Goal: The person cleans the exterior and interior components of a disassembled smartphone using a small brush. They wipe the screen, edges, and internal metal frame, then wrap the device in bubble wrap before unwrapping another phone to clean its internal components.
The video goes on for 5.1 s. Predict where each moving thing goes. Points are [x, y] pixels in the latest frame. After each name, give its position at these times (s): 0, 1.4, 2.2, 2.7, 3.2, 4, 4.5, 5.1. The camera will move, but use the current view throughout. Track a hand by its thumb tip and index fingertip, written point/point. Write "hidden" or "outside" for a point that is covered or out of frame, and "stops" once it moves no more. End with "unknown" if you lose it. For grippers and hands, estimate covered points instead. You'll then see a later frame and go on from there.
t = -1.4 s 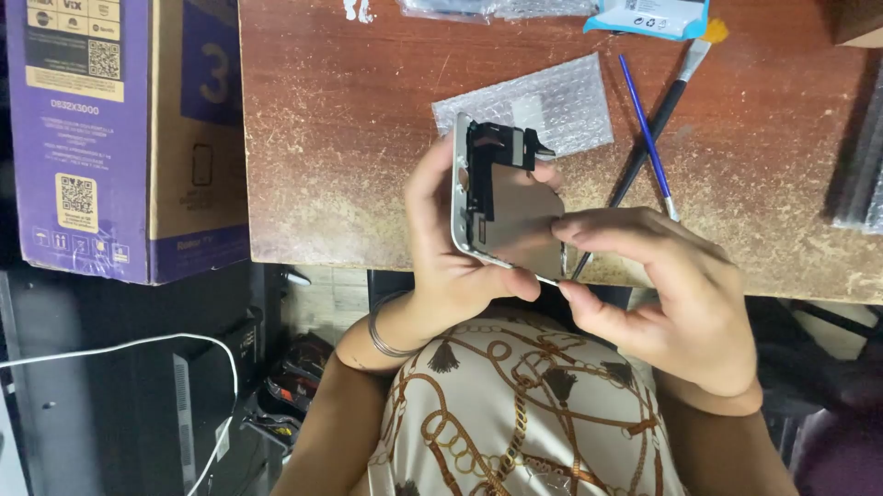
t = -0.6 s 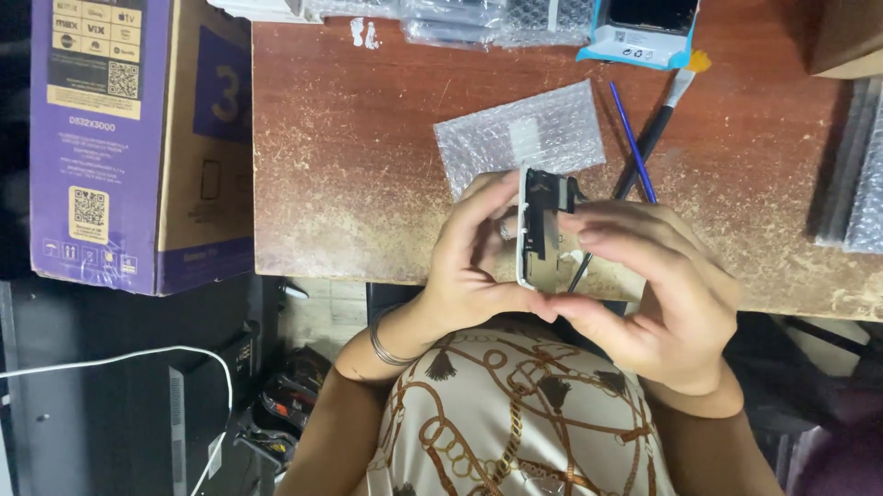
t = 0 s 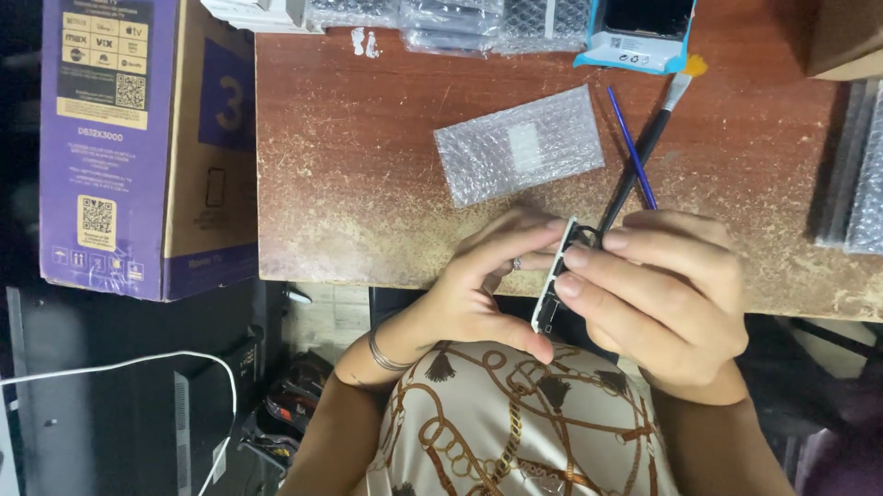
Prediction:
white smartphone screen assembly: [557, 276] [584, 296] [488, 215] [529, 223] [517, 219] [539, 229] [554, 241] [534, 228]
blue-handled small brush: [635, 160] [635, 160] [664, 149] [631, 322] [619, 329] [800, 455] outside outside
left hand: [544, 358]/[558, 230] [565, 369]/[581, 256] [441, 190]/[517, 182] [484, 195]/[565, 203] [457, 193]/[552, 200] [498, 228]/[560, 203] [515, 267]/[572, 260] [491, 212]/[567, 195]
right hand: [573, 287]/[565, 281] [585, 328]/[604, 304] [652, 160]/[675, 137] [589, 302]/[604, 302] [609, 312]/[616, 300] [730, 398]/[716, 367] [779, 354]/[773, 341] [851, 339]/[841, 310]

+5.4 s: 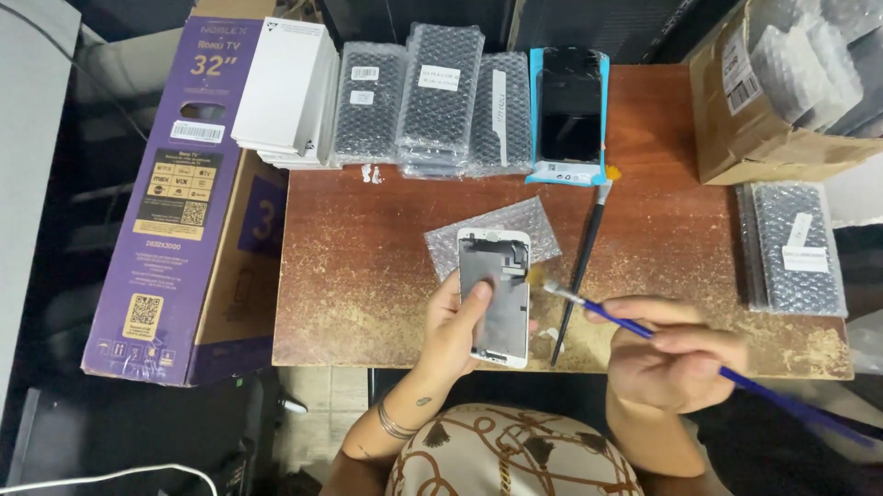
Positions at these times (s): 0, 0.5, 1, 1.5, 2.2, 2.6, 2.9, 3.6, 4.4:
white smartphone screen assembly: [494, 298] [495, 300] [495, 301] [485, 293] [482, 275] [467, 251] [452, 238] [442, 242] [440, 244]
blue-handled small brush: [697, 357] [697, 344] [669, 342] [659, 381] [649, 389] [643, 383] [599, 368] [596, 377] [597, 367]
left hand: [485, 290]/[497, 273] [487, 288]/[497, 266] [487, 285]/[498, 269] [478, 271]/[489, 262] [471, 264]/[481, 257] [453, 260]/[453, 231] [448, 260]/[428, 219] [447, 263]/[424, 231] [452, 265]/[413, 227]
right hand: [711, 363]/[667, 346] [710, 345]/[669, 339] [704, 360]/[666, 349] [692, 412]/[646, 393] [646, 414]/[627, 393] [640, 388]/[629, 373] [579, 376]/[570, 348] [574, 361]/[562, 354] [570, 363]/[558, 345]

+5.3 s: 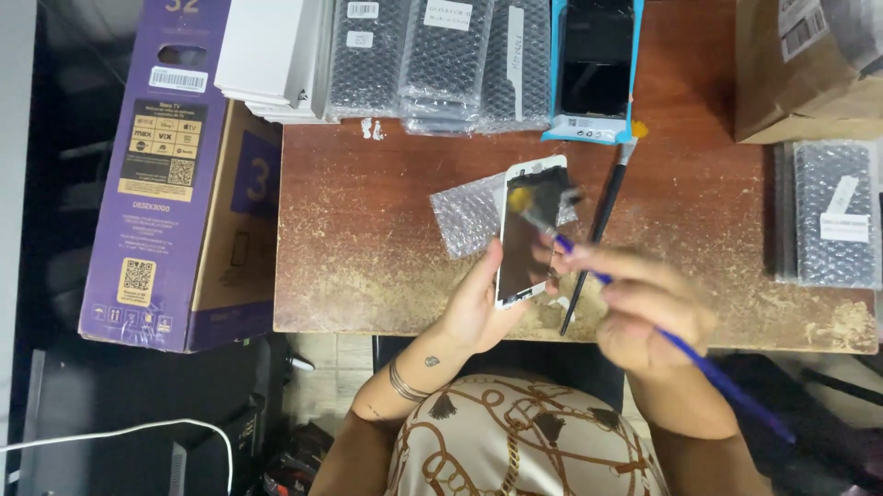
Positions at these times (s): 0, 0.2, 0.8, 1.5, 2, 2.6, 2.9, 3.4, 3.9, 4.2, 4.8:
white smartphone screen assembly: [531, 230] [530, 228] [532, 238] [508, 240] [520, 249] [526, 255] [518, 258] [509, 252] [491, 253] [485, 249] [473, 240]
blue-handled small brush: [648, 318] [651, 350] [660, 347] [732, 341] [652, 318] [616, 382] [680, 318] [601, 396] [653, 344] [632, 353] [591, 378]
left hand: [498, 238]/[556, 239] [490, 228]/[565, 242] [491, 231]/[563, 248] [510, 243]/[518, 208] [469, 234]/[550, 216] [483, 241]/[556, 223] [465, 247]/[567, 234] [449, 247]/[547, 218] [433, 248]/[523, 215] [430, 254]/[512, 214] [410, 244]/[485, 196]
right hand: [635, 326]/[610, 298] [616, 350]/[592, 333] [631, 343]/[608, 314] [755, 352]/[707, 339] [597, 292]/[630, 309] [549, 332]/[592, 360] [622, 271]/[654, 301] [540, 348]/[565, 374] [604, 292]/[635, 324] [572, 301]/[600, 333] [538, 325]/[559, 351]

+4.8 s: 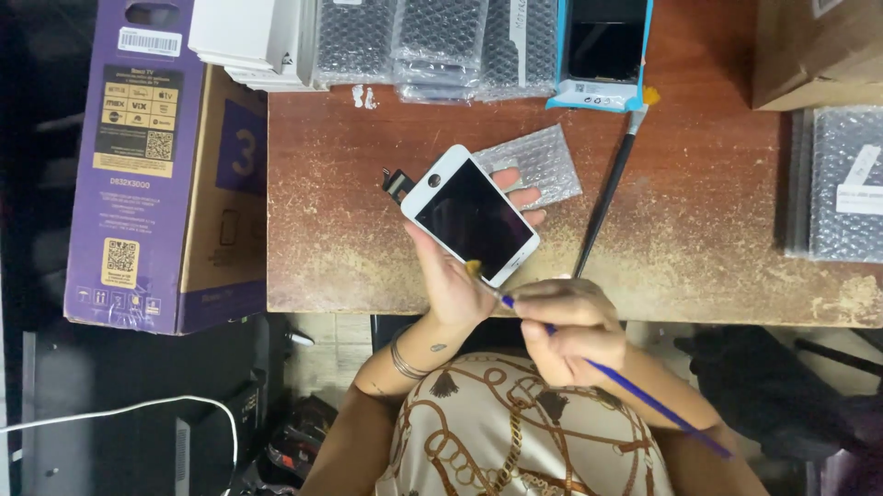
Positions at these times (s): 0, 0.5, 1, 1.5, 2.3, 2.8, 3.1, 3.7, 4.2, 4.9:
white smartphone screen assembly: [470, 216] [455, 217] [451, 210] [448, 216] [449, 215] [460, 217] [469, 218] [493, 220] [525, 223] [524, 228]
blue-handled small brush: [596, 361] [623, 341] [629, 344] [639, 337] [596, 375] [592, 365] [658, 298] [670, 304] [676, 319] [735, 172]
left hand: [404, 222]/[483, 169] [383, 225]/[468, 169] [382, 218]/[454, 165] [381, 221]/[455, 168] [384, 226]/[456, 166] [397, 225]/[484, 170] [407, 228]/[479, 170] [423, 217]/[517, 175] [469, 216]/[555, 184] [468, 213]/[545, 185]
right hand: [541, 307]/[562, 332] [560, 300]/[593, 326] [569, 308]/[599, 333] [573, 302]/[600, 324] [548, 338]/[571, 357] [546, 331]/[573, 347] [592, 283]/[623, 300] [604, 269]/[627, 296] [600, 269]/[623, 302] [695, 181]/[725, 197]

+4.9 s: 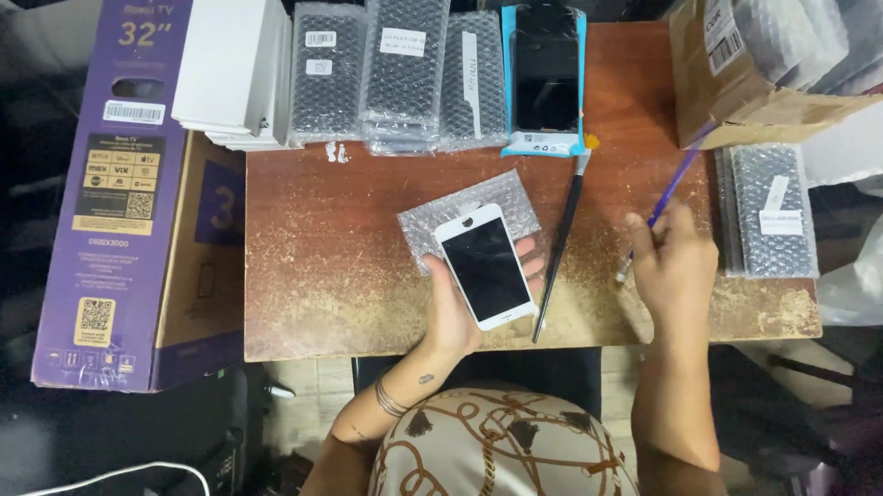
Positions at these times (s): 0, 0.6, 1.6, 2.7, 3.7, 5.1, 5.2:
white smartphone screen assembly: [484, 266] [482, 279] [502, 217] [517, 211] [617, 244] [657, 194] [649, 188]
blue-handled small brush: [660, 208] [641, 174] stops
clear bubble wrap pouch: [468, 222] [468, 222] [468, 222] [468, 222] [468, 222] [567, 232] [573, 233]
left hand: [432, 255]/[501, 227] [488, 238]/[527, 258] [441, 247]/[460, 220] [506, 282]/[464, 201] [529, 282]/[493, 192] [535, 237]/[485, 196] [540, 238]/[487, 207]
right hand: [632, 217]/[659, 229] [514, 281]/[529, 220] [577, 243]/[581, 204] [545, 266]/[572, 265] [620, 258]/[623, 239] [662, 204]/[669, 187] [656, 195]/[664, 178]

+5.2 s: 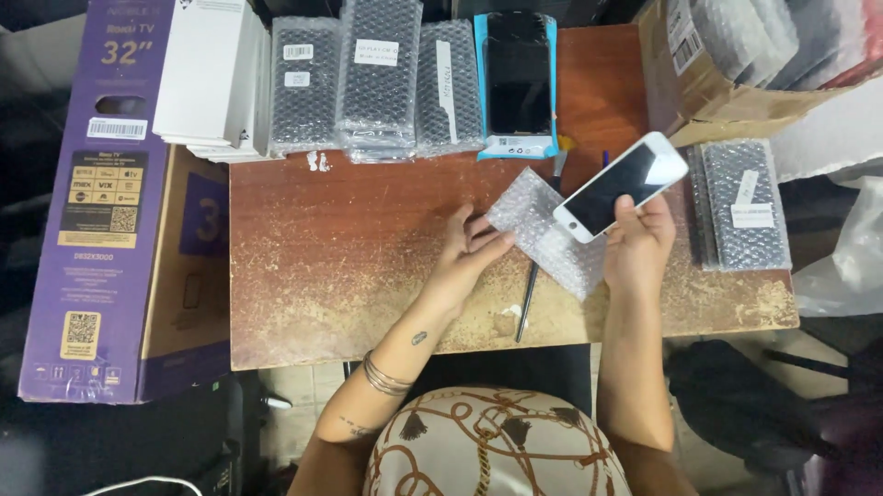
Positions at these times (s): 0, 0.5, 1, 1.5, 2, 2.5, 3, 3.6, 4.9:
white smartphone screen assembly: [620, 187] [590, 217] [667, 223] [592, 238] [551, 237] [539, 231] [496, 245] [466, 251] [769, 212]
clear bubble wrap pouch: [546, 233] [510, 243] [485, 251] [453, 250] [455, 253] [454, 251] [451, 250] [453, 252] [772, 201]
left hand: [511, 239]/[464, 210] [500, 203]/[481, 188] [512, 286]/[454, 208] [504, 275]/[458, 208] [507, 282]/[464, 214] [500, 265]/[460, 209] [499, 259]/[457, 212] [494, 255]/[455, 211] [460, 274]/[462, 263]
right hand: [626, 193]/[633, 176] [598, 230]/[601, 210] [659, 238]/[678, 193] [579, 253]/[662, 230] [534, 241]/[684, 239] [529, 239]/[662, 230] [493, 243]/[544, 247] [480, 245]/[491, 269] [796, 215]/[800, 185]

